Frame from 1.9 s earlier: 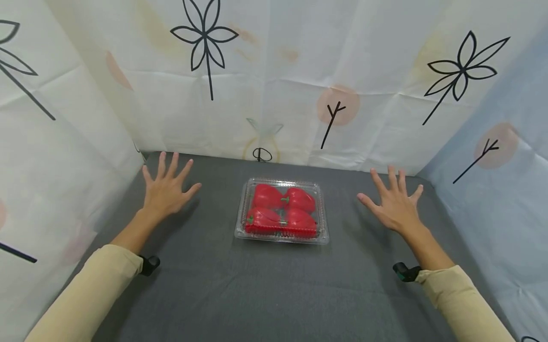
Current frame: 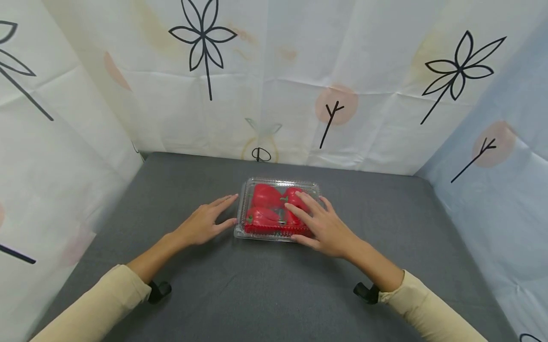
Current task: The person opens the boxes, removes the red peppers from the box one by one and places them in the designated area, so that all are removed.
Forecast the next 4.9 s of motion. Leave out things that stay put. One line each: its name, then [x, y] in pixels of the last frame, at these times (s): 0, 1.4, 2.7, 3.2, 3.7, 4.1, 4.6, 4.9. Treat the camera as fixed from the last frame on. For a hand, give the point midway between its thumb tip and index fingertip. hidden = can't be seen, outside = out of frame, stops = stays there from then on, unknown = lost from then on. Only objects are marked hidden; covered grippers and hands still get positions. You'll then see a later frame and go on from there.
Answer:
left hand: [235, 210] [236, 219] [237, 228] stops
right hand: [289, 224] [255, 242] [249, 241] [250, 240] [250, 238] [252, 238] [252, 235] [253, 233]

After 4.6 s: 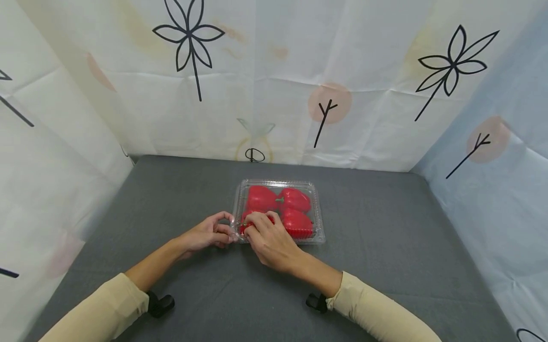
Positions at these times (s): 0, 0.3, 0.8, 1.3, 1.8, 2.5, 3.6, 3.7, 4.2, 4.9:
left hand: [232, 232] [231, 230] [234, 225] stops
right hand: [245, 238] [246, 237] [245, 240] [254, 231] [270, 223] [297, 216] [315, 219] [314, 220] [315, 208] [326, 171]

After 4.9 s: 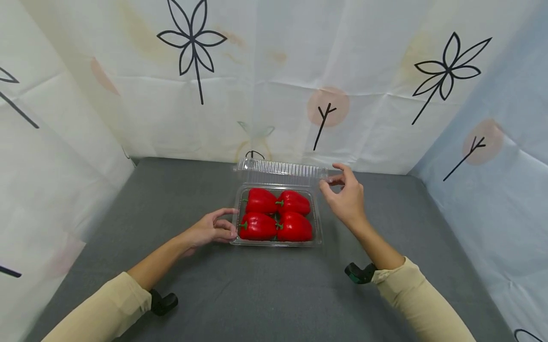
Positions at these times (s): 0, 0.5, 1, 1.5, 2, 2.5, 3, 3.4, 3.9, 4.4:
red bell pepper: [295, 228] [295, 228] [295, 228] [295, 228] [295, 228] [295, 228] [295, 228] [295, 228] [300, 246] [300, 244]
left hand: [235, 223] [235, 225] [236, 228] [237, 230] [237, 233] stops
right hand: [326, 173] [326, 164] [321, 166] [319, 170] [317, 176] [316, 186] [307, 216] [301, 233] [296, 240] [296, 240]

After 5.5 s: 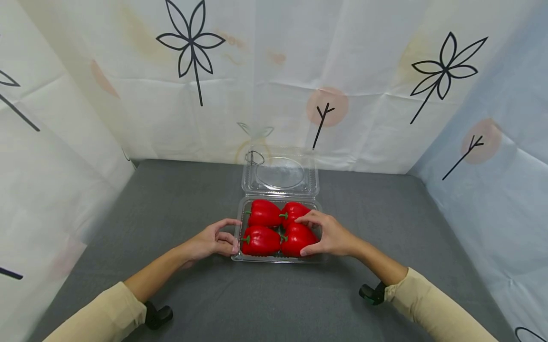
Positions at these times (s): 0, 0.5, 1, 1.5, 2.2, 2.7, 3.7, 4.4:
red bell pepper: [299, 240] [304, 234] [325, 202] [355, 189] [374, 194] [380, 198] stops
right hand: [296, 238] [302, 231] [325, 200] [358, 183] [379, 188] [385, 192] [360, 181] [306, 205]

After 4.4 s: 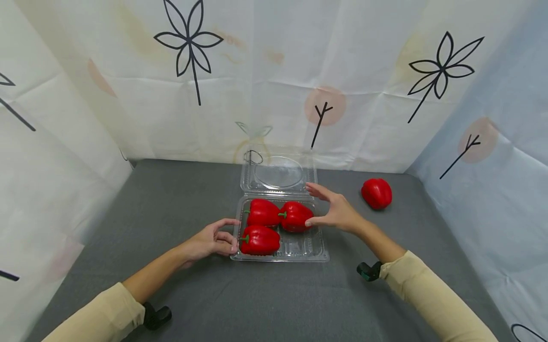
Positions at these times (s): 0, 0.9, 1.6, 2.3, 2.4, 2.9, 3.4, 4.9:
red bell pepper: [296, 218] [296, 217] [296, 217] [300, 205] [304, 203] [327, 197] [350, 202] [388, 222]
right hand: [305, 204] [295, 212] [295, 211] [299, 200] [303, 198] [328, 194] [352, 201] [391, 218]

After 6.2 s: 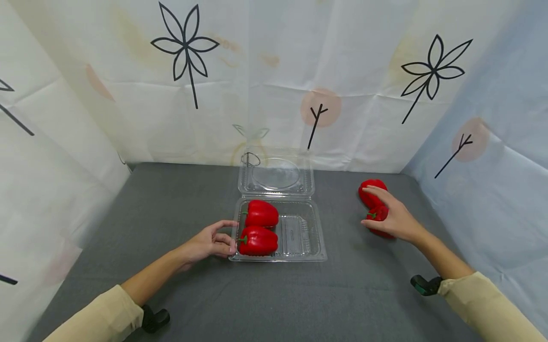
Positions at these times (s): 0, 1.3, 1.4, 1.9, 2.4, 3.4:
right hand: [362, 207] [270, 235] [268, 237] [262, 240] [263, 240] [265, 231]

